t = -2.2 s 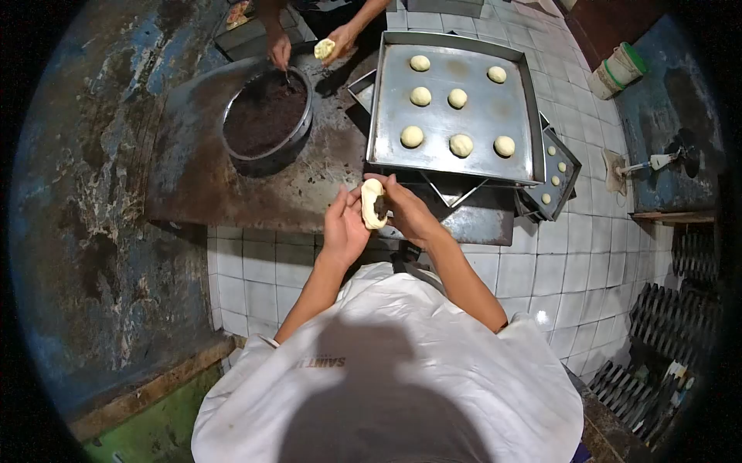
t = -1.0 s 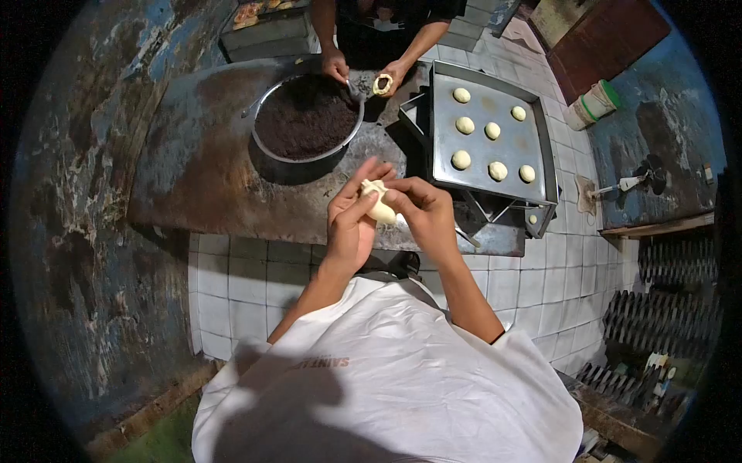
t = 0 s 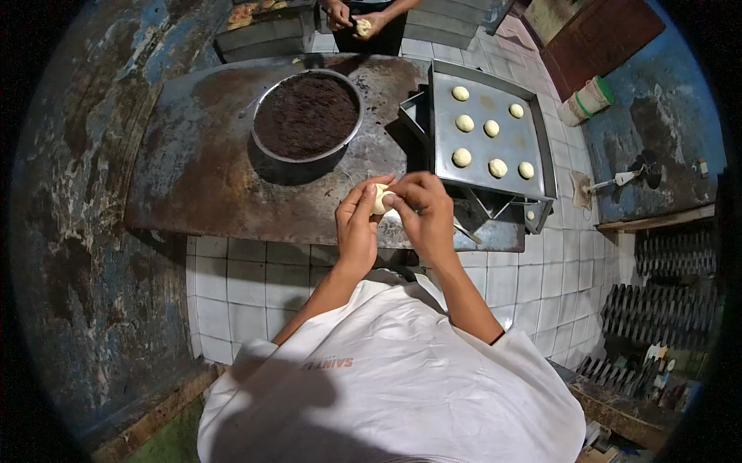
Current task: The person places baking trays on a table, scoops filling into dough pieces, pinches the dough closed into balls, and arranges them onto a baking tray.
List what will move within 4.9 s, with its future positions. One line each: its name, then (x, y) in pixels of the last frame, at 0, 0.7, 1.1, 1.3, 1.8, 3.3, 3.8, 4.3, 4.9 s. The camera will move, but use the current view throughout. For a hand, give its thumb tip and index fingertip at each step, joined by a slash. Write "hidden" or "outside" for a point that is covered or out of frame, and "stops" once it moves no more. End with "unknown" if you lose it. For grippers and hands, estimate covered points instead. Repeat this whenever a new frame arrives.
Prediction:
pale dough ball: (381, 199) (500, 171) (525, 180) (530, 137) hidden (609, 128) (609, 128) hidden hidden
pale dough ball: hidden hidden hidden hidden hidden (520, 165) (499, 177) (376, 185) (291, 193)
metal spoon: (466, 233) (466, 233) (466, 233) (466, 233) (466, 233) (466, 233) (463, 228) (459, 224) (323, 148)
left hand: (370, 186)/(386, 180) (483, 151)/(491, 162) (525, 179)/(519, 168) (486, 170)/(480, 163) (416, 200)/(416, 198) (489, 173)/(488, 172) (497, 170)/(496, 174) (361, 172)/(368, 174) (270, 189)/(279, 187)
right hand: (390, 207)/(392, 189) (493, 177)/(494, 165) (521, 187)/(509, 185) (534, 141)/(534, 130) (515, 125)/(522, 116) (524, 175)/(526, 168) (510, 164)/(501, 168) (463, 231)/(463, 223) (323, 146)/(327, 142)

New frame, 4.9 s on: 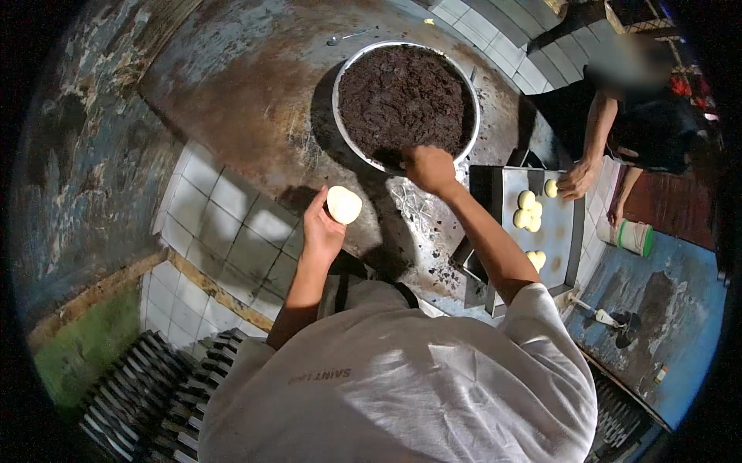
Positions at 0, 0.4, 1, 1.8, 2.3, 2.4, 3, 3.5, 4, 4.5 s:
pale dough ball: (343, 205) (406, 208) (454, 267) (469, 286) (460, 272) (460, 270) (462, 258) (461, 253) (471, 268) (482, 288)
metal spoon: (405, 163) (427, 223) (499, 315) hidden hidden hidden hidden hidden hidden hidden
left hand: (322, 188)/(332, 186) (398, 193)/(413, 192) (473, 272)/(485, 275) (487, 324)/(494, 306) (476, 313)/(484, 292) (486, 308)/(487, 290) (492, 300)/(500, 288) (473, 288)/(484, 279) (504, 305)/(511, 302) (525, 310)/(522, 313)
right hand: (406, 164)/(413, 161) (427, 233)/(432, 233) (491, 317)/(487, 316) (487, 343)/(507, 313) (486, 333)/(493, 314) (484, 338)/(493, 317) (484, 332)/(503, 320) (482, 314)/(494, 304) (504, 308)/(505, 301) (518, 313)/(522, 305)

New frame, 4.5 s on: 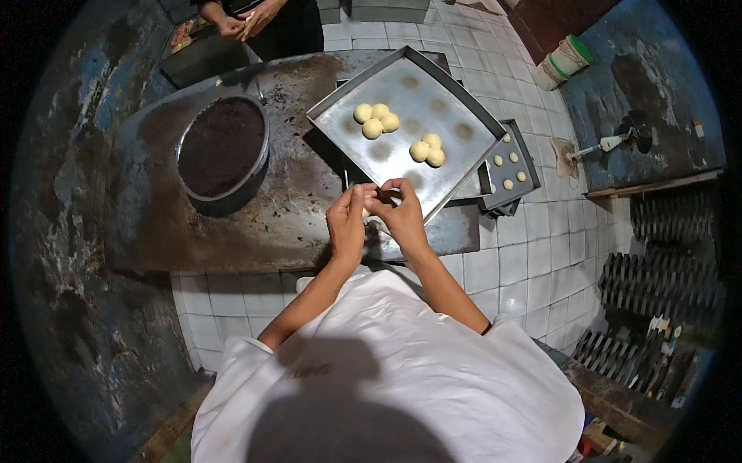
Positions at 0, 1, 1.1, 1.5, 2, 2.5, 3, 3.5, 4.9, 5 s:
pale dough ball: (368, 210) (407, 187) stops
pale dough ball: (420, 150) (420, 150) (418, 148) (403, 129) (375, 180) (286, 230) (231, 233) (229, 218) (349, 225) (337, 221)
metal spoon: hidden hidden hidden hidden hidden hidden hidden (237, 191) (388, 239) (388, 239)
left hand: (357, 187)/(375, 192) (293, 265)/(294, 259) (290, 269)/(292, 262) (325, 208)/(327, 204) (378, 171)/(380, 170) (257, 222)/(272, 213) (202, 232)/(210, 223) (197, 219)/(205, 209) (357, 248)/(348, 215) (336, 238)/(324, 214)
right hand: (371, 196)/(380, 186) (387, 177)/(383, 155) (398, 170)/(395, 154) (409, 135)/(409, 136) (383, 149)/(382, 155) (391, 245)/(392, 229) (251, 151)/(256, 150) (234, 190)/(236, 188) (364, 229)/(359, 208) (350, 223)/(347, 215)

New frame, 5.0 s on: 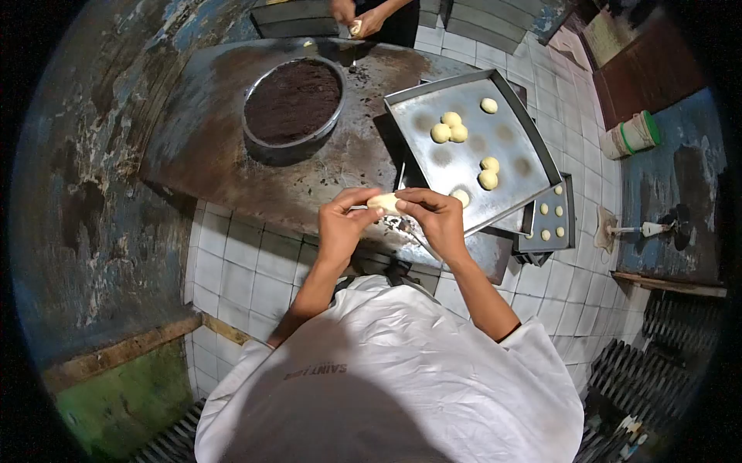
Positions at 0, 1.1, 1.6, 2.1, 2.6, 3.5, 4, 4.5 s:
pale dough ball: (385, 204) (339, 187) (352, 187) (390, 193) (439, 237) (502, 185) (526, 164) (526, 164)
pale dough ball: (488, 179) (488, 179) (488, 179) (488, 179) (488, 179) (488, 179) (491, 186) (497, 192)
left hand: (381, 216)/(378, 191) (276, 179)/(301, 174) (292, 171)/(312, 167) (378, 161)/(387, 172) (465, 204)/(471, 199) (334, 200)/(337, 195) (410, 184)/(412, 181) (497, 188)/(494, 187)
right hand: (400, 207)/(399, 199) (299, 178)/(308, 168) (316, 187)/(317, 168) (384, 200)/(390, 180) (462, 230)/(452, 216) (515, 145)/(523, 135) (498, 190)/(499, 186) (529, 186)/(505, 182)

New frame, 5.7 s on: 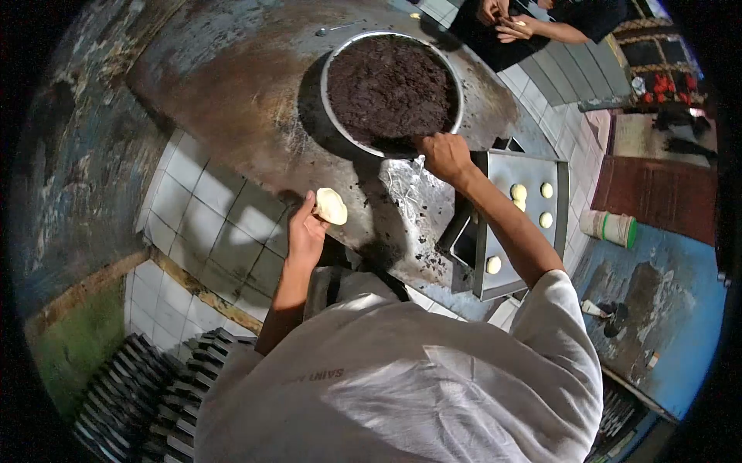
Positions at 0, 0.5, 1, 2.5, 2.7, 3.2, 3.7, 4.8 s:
pale dough ball: (330, 206) (381, 212) (467, 287) (419, 328) (403, 323) (408, 318) (439, 310) (533, 247)
metal spoon: (414, 144) (413, 210) (443, 279) (451, 289) stops
left hand: (309, 195)/(322, 192) (361, 197)/(375, 189) (466, 275)/(479, 273) (429, 350)/(445, 339) (404, 326)/(410, 307) (405, 341)/(421, 331) (438, 317)/(451, 314) (479, 294)/(481, 278)
right hand: (425, 152)/(423, 140) (430, 226)/(438, 226) (448, 292)/(446, 292) (427, 340)/(443, 321) (401, 359)/(418, 347) (416, 331)/(430, 316) (448, 324)/(460, 315) (534, 259)/(541, 245)

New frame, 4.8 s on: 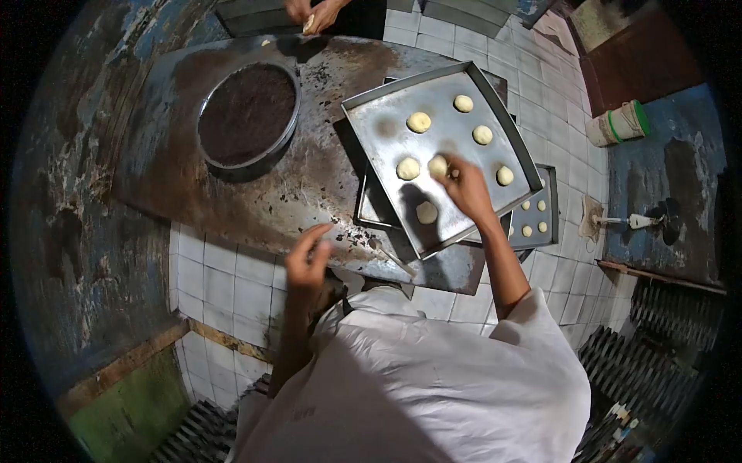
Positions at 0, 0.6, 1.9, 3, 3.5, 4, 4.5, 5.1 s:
pale dough ball: (438, 167) (435, 158) (449, 147) stops
pale dough ball: (454, 172) (454, 172) (458, 186) (247, 226) (216, 223) (250, 208) (344, 232) (351, 252)
metal spoon: (392, 257) (392, 257) (392, 257) (331, 194) (268, 135) (252, 175) (381, 255) hidden
left hand: (326, 243)/(329, 226) (265, 297)/(266, 292) (387, 210)/(388, 202) (224, 211)/(233, 209) (190, 218)/(199, 213) (219, 205)/(229, 197) (316, 223)/(335, 215) (336, 260)/(342, 239)
right hand: (436, 177)/(439, 157) (434, 161)/(435, 150) (470, 185)/(465, 186) (333, 221)/(329, 211) (269, 132)/(278, 128) (266, 174)/(267, 173) (387, 268)/(387, 269) (357, 273)/(354, 242)

